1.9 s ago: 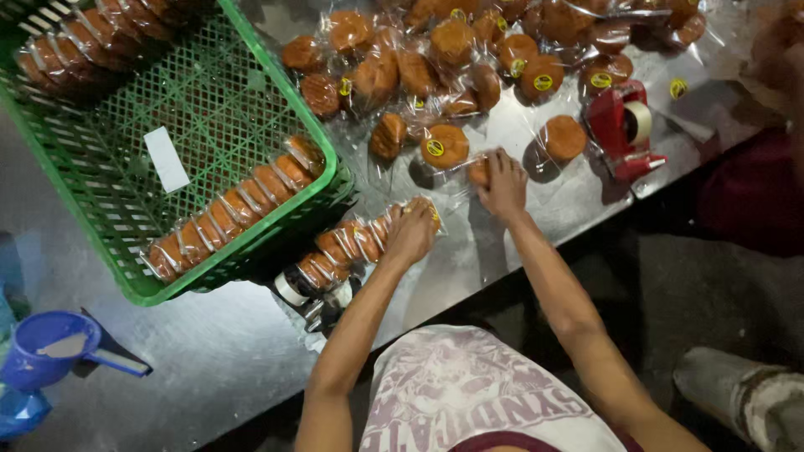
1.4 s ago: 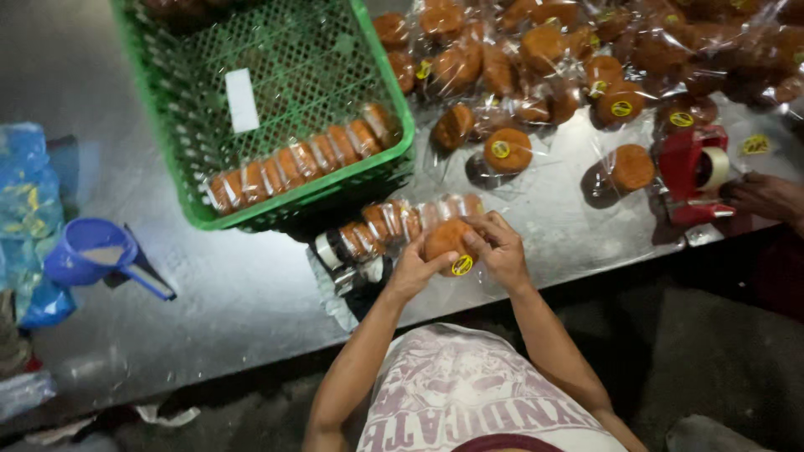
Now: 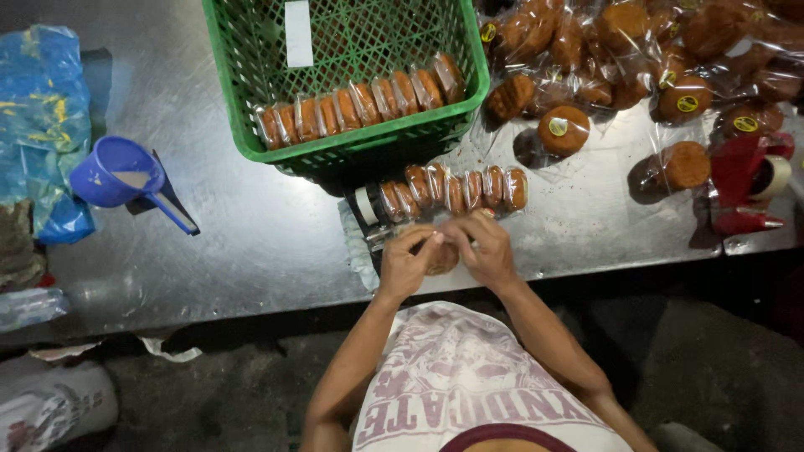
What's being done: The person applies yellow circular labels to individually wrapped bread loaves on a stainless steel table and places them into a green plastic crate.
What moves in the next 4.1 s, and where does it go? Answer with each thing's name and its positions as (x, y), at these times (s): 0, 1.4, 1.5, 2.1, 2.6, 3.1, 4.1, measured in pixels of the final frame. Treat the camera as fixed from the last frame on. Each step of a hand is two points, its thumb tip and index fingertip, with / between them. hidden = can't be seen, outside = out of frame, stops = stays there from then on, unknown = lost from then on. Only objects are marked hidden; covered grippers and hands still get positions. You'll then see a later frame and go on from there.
wrapped round bun: (437, 255) (369, 254) (385, 247) (529, 187) (524, 193) (529, 187) (529, 187)
wrapped round bun: (563, 129) (563, 129) (563, 129) (563, 129) (559, 137) (504, 238) (412, 277)
left hand: (440, 236)/(439, 233) (379, 267)/(361, 233) (396, 269)/(376, 229) (463, 199)/(470, 196) (556, 161)/(577, 107) (505, 211)/(504, 198) (422, 278)/(415, 260)
right hand: (452, 228)/(453, 222) (405, 258)/(416, 257) (403, 263)/(417, 264) (518, 200)/(543, 185) (530, 206)/(547, 193) (525, 210)/(521, 209) (423, 270)/(414, 270)

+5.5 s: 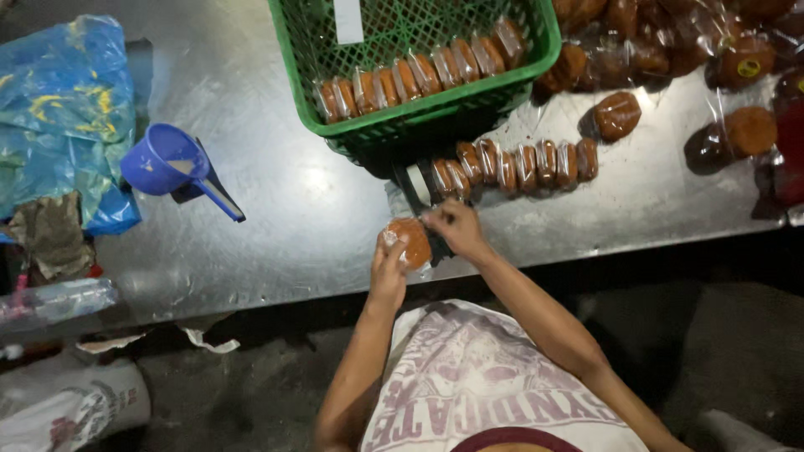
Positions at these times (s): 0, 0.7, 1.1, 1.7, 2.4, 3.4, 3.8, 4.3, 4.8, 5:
wrapped round bun: (587, 159) (587, 159) (587, 159) (565, 166) (564, 130) (465, 241) (465, 241) (443, 252) (455, 262) (455, 270)
wrapped round bun: (406, 242) (491, 242) (618, 154) (573, 173) (586, 141) (504, 227) (504, 227) (490, 221) (487, 221) (458, 238)
bunch of three wrapped buns: (546, 164) (546, 164) (546, 164) (545, 152) (544, 113) (384, 51) (361, 20) stops
left hand: (403, 233)/(400, 217) (494, 231)/(503, 220) (531, 189)/(523, 176) (557, 161)/(519, 143) (548, 153)/(530, 103) (398, 34)/(375, 41) (394, 116)/(385, 116) (440, 277)/(428, 238) (451, 278)/(441, 258) (451, 267)/(447, 276)
right hand: (426, 217)/(431, 217) (510, 232)/(523, 203) (618, 163)/(650, 148) (570, 170)/(616, 139) (545, 164)/(608, 117) (422, 49)/(418, 21) (507, 225)/(514, 196) (492, 235)/(496, 224) (487, 257)/(492, 219) (464, 287)/(460, 226)

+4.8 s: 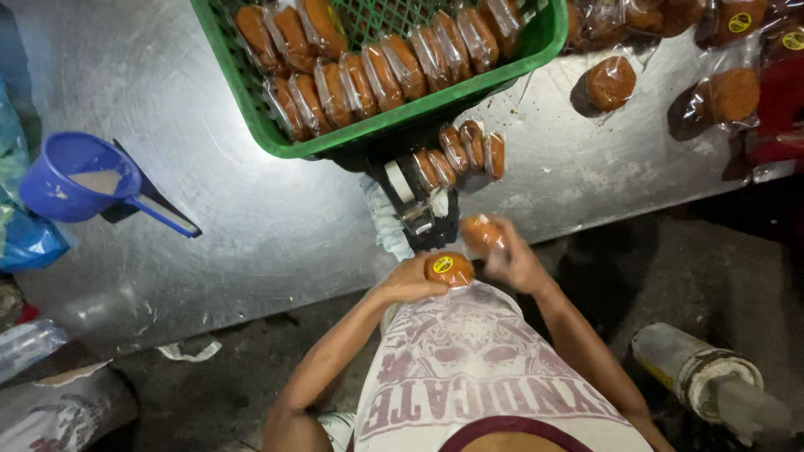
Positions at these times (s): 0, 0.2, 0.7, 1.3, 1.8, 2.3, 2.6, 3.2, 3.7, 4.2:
wrapped round bun: (447, 270) (451, 288) outside outside stops
wrapped round bun: (482, 235) (453, 262) outside outside stops
bunch of five wrapped buns: (459, 154) (459, 154) (459, 154) (459, 154) (455, 145) (480, 166) (560, 57) outside outside outside
left hand: (445, 288)/(432, 262) (444, 280)/(440, 284) (364, 235)/(406, 203) (432, 218)/(428, 198) (470, 173)/(419, 156) (479, 180)/(442, 166) (537, 142)/(472, 86) outside outside outside
right hand: (483, 268)/(484, 222) (461, 305)/(451, 239) outside (531, 86)/(542, 95) (466, 146)/(496, 106) (487, 178)/(516, 127) (545, 96)/(640, 22) outside (469, 59)/(488, 52) (467, 64)/(491, 52)

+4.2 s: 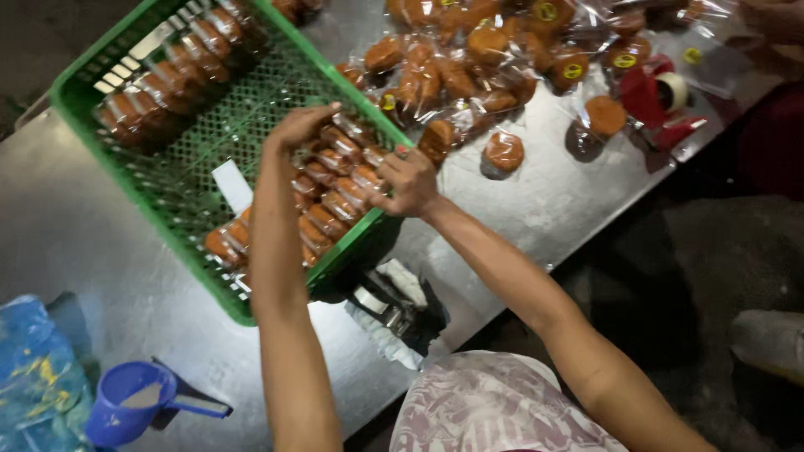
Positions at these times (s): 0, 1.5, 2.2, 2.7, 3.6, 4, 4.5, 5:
bunch of five wrapped buns: (334, 148) (315, 147) stops
wrapped round bun: (504, 152) (477, 260) (454, 333) (440, 358) (398, 358) (421, 344) (394, 269) (386, 262)
left hand: (339, 106)/(338, 118) (438, 247)/(452, 237) (453, 309)/(445, 312) (422, 338)/(422, 346) (403, 355)/(386, 336) (428, 344)/(423, 322) (388, 305)/(376, 293) (418, 263)/(401, 258)
right hand: (367, 190)/(380, 174) (475, 214)/(477, 213) (445, 287)/(444, 276) (433, 338)/(445, 341) (417, 314)/(425, 308) (421, 344)/(426, 321) (405, 274)/(407, 270) (488, 120)/(494, 79)

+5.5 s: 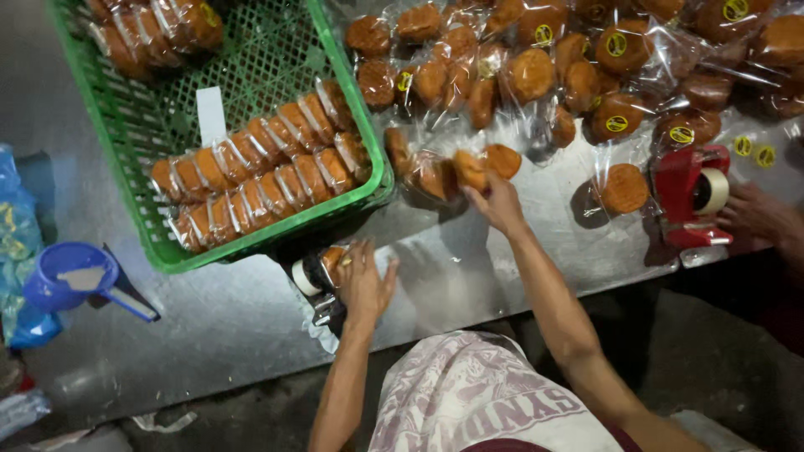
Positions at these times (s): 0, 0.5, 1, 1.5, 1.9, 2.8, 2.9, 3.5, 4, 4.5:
wrapped round bun: (471, 171) (429, 258) (395, 324) (358, 348) (351, 374) (350, 368) (346, 364) (311, 343) (327, 329) (360, 329)
round golden bun: (502, 161) (505, 180) stops
wrapped ridged bun: (431, 176) (449, 185) stops
left hand: (395, 260)/(371, 237) (437, 273)/(426, 243) (399, 322)/(404, 296) (330, 318)/(351, 307) (343, 361)/(329, 342) (335, 352)/(326, 353) (327, 354)/(311, 336) (304, 352)/(301, 326) (328, 349)/(316, 311) (363, 348)/(364, 311)
right hand: (465, 189)/(479, 165) (445, 250)/(443, 210) (404, 298)/(407, 288) (388, 310)/(395, 295) (362, 343)/(353, 338) (352, 370)/(351, 343) (347, 367)/(349, 333) (346, 316)/(357, 312) (373, 305)/(377, 301) (350, 340)/(370, 320)

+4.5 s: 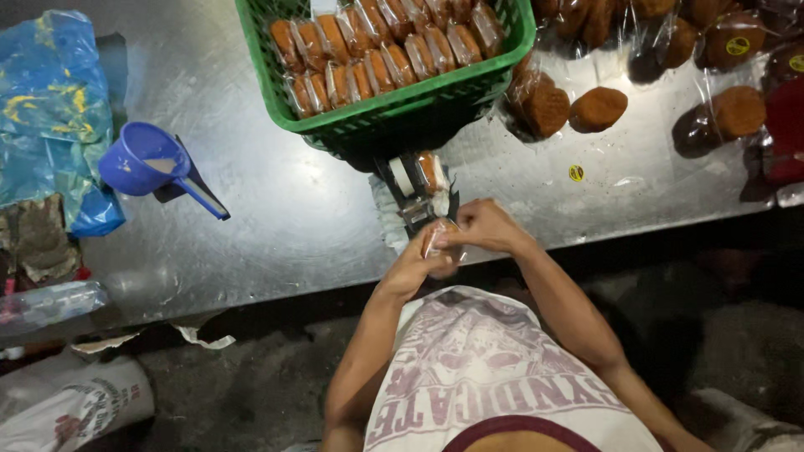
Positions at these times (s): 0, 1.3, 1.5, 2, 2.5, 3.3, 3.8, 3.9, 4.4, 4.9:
wrapped round bun: (441, 245) (446, 181) stops
round golden bun: (599, 108) (599, 108) (599, 108) (599, 108) (591, 134) (493, 225) (478, 221) (476, 224) (464, 251) (461, 247)
clear plastic bag with yellow label: (577, 173) (614, 175) (639, 186) (665, 174) (638, 155) (512, 216) (484, 222) (482, 225) (467, 243) (463, 245)
left hand: (450, 258)/(449, 226) (585, 189)/(580, 168) (580, 187)/(575, 184) (572, 164)/(570, 174) (557, 168)/(551, 163) (498, 224)/(497, 213) (489, 231)/(479, 206) (482, 230)/(473, 207) (464, 231)/(460, 222) (432, 221)/(451, 217)
right hand: (441, 245)/(457, 232) (581, 205)/(590, 191) (600, 187)/(606, 186) (608, 157)/(604, 178) (591, 136)/(615, 121) (520, 220)/(510, 190) (505, 193)/(511, 162) (491, 208)/(494, 176) (489, 191)/(493, 194) (485, 202)/(491, 201)

